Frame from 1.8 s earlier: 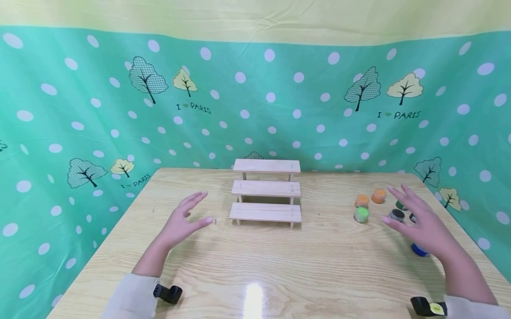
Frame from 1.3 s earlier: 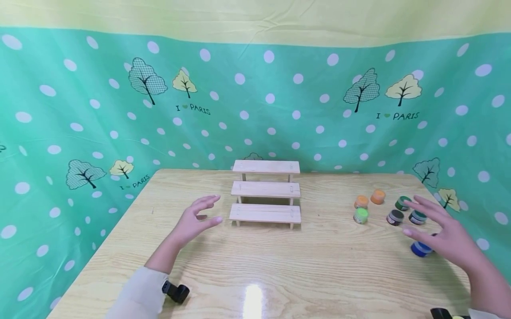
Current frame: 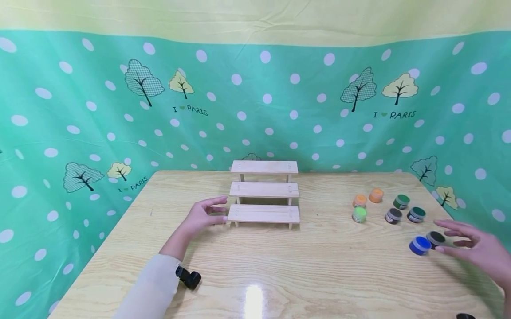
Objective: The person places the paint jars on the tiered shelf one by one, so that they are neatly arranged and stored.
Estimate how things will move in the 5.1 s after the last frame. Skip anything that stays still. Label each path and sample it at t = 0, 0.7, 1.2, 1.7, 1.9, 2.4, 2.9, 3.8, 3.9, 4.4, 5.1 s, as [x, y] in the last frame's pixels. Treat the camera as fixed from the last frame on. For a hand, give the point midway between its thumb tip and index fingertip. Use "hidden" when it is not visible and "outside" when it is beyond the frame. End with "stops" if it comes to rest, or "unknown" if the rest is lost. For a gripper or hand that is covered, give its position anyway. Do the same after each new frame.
dark brown paint jar: [435, 239] [435, 239] [435, 239] [434, 237] [432, 232] [426, 221] [413, 216] [374, 209] [369, 209] [353, 202] [335, 195]
right hand: [434, 234] [439, 238] [436, 239] [433, 239] [431, 235] [425, 219] [413, 215] [375, 209] [371, 208] [353, 202] [335, 196]

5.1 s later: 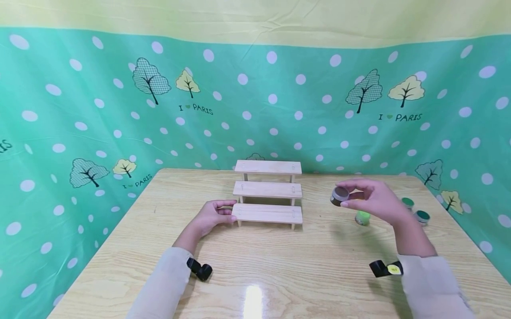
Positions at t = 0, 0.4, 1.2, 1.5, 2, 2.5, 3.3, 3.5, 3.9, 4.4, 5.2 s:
dark brown paint jar: [339, 196] [329, 192] [302, 187] [293, 185] [277, 177] [265, 171] [254, 161] [252, 160] [247, 161] stops
right hand: [339, 197] [328, 193] [299, 189] [290, 185] [274, 178] [259, 171] [250, 159] [248, 158] [245, 159] [245, 158] [251, 165]

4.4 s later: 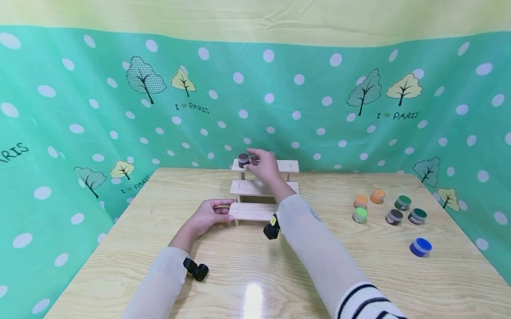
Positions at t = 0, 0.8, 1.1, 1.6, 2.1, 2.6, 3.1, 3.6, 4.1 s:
right hand: [242, 158] [248, 165] [253, 168] [268, 176] [284, 184] [301, 193] [321, 197] [343, 205] [366, 211]

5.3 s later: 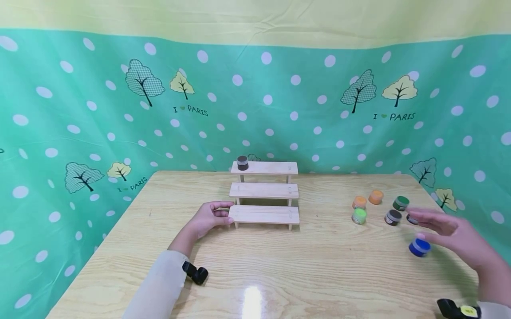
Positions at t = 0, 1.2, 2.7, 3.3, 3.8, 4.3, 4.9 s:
blue paint jar: [420, 247] [419, 248] [408, 228] [395, 222] [382, 219] [363, 210] [340, 201]
right hand: [414, 224] [417, 245] [403, 225] [392, 220] [378, 217] [360, 208] [335, 199]

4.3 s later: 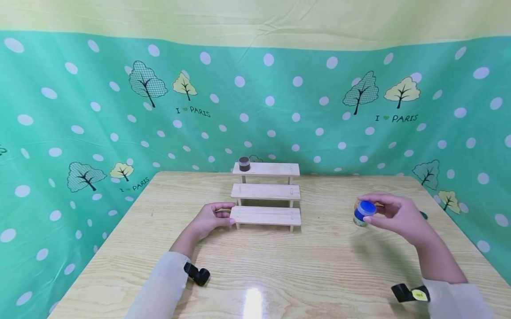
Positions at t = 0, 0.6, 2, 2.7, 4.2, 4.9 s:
blue paint jar: [365, 211] [342, 201] [298, 178] [283, 171] [267, 165] [267, 164]
right hand: [362, 210] [337, 200] [294, 177] [278, 170] [265, 162] [271, 163]

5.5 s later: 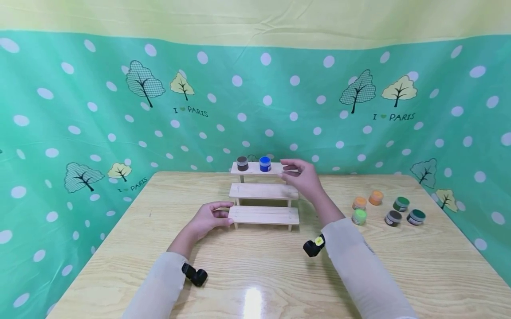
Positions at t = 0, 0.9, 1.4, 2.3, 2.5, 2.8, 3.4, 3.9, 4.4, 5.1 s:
right hand: [278, 169] [292, 180] [306, 186] [335, 196] [343, 199] [353, 203] [367, 211] [365, 216] [360, 216] [356, 217]

